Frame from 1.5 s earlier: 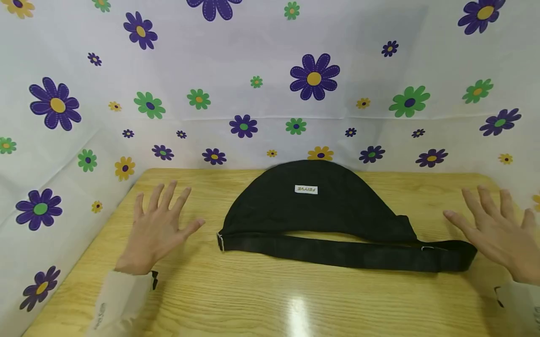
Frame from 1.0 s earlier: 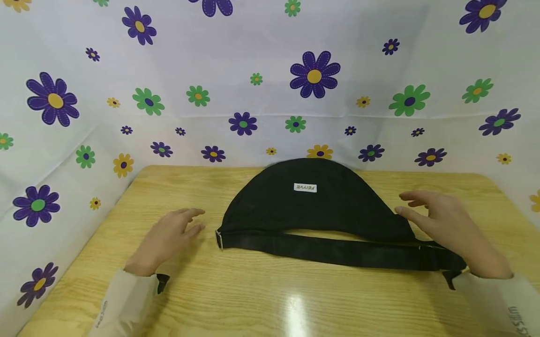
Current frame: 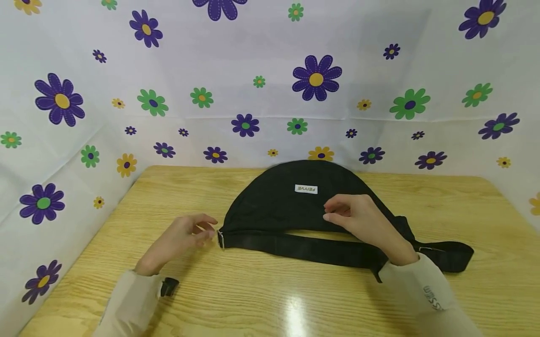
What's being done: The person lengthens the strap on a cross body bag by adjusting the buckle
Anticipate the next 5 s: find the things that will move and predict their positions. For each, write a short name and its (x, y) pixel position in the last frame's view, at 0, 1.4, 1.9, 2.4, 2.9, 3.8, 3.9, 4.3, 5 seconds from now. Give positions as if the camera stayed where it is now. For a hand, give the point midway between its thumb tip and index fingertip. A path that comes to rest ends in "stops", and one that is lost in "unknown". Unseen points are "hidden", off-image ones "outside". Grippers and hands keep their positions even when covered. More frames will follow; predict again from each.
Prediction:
left hand: (220, 228) (224, 228) (227, 227) (228, 225) (227, 222) (235, 225) (236, 225) (239, 221) (240, 220)
right hand: (324, 211) (266, 231) (259, 230) (250, 234) (248, 235) (252, 224) stops

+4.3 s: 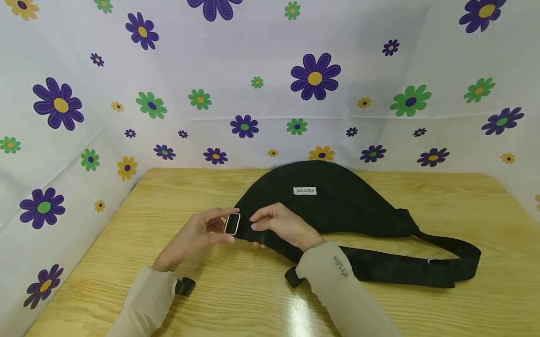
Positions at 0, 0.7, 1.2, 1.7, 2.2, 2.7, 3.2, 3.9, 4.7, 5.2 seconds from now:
right hand: (253, 223) (250, 223) (246, 220) (250, 225) (255, 229) (247, 228) (256, 231) (258, 233) (267, 235) (262, 230)

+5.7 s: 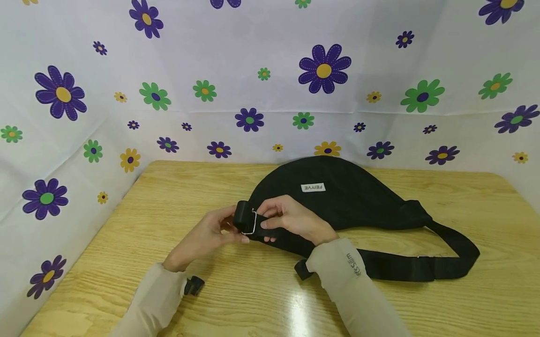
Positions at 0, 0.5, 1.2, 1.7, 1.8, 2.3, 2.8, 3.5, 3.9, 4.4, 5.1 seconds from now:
left hand: (252, 226) (250, 225) (249, 222) (248, 223) (249, 221) (250, 219) (247, 218) stops
right hand: (260, 221) (259, 218) (248, 217) (246, 217) (247, 216) (251, 217) (266, 217) (280, 221) (284, 221) (298, 221) (298, 220)

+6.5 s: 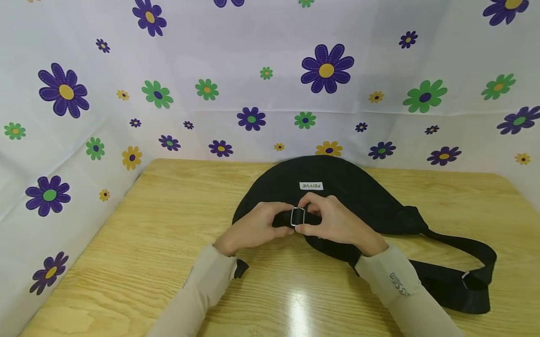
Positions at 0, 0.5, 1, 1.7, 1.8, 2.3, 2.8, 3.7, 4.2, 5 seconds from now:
left hand: (297, 219) (300, 219) (301, 223) (301, 220) (300, 219) (301, 217) (301, 216) (300, 210) stops
right hand: (299, 219) (301, 219) (310, 225) (319, 225) (319, 225) (322, 225) (317, 223) (309, 216) (315, 218) (308, 216)

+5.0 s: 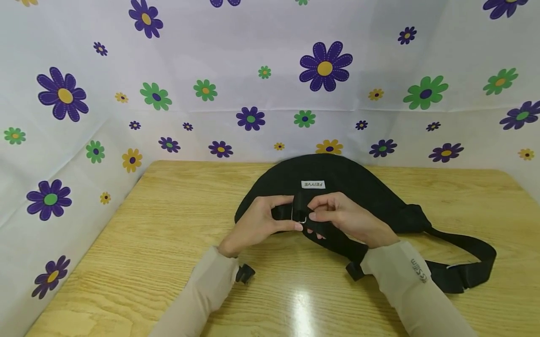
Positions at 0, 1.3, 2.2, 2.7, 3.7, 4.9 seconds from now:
right hand: (308, 216) (311, 219) (308, 215) (312, 214) (299, 207) (307, 206)

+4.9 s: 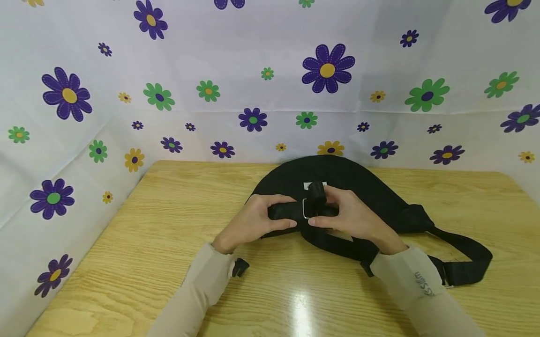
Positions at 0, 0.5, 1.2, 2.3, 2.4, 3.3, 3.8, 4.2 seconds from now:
left hand: (298, 213) (292, 212) (284, 212) (269, 208) (269, 208) (268, 213) (264, 232) (261, 238)
right hand: (309, 207) (315, 211) (322, 212) (338, 212) (338, 213) (339, 216) (335, 231) (337, 236)

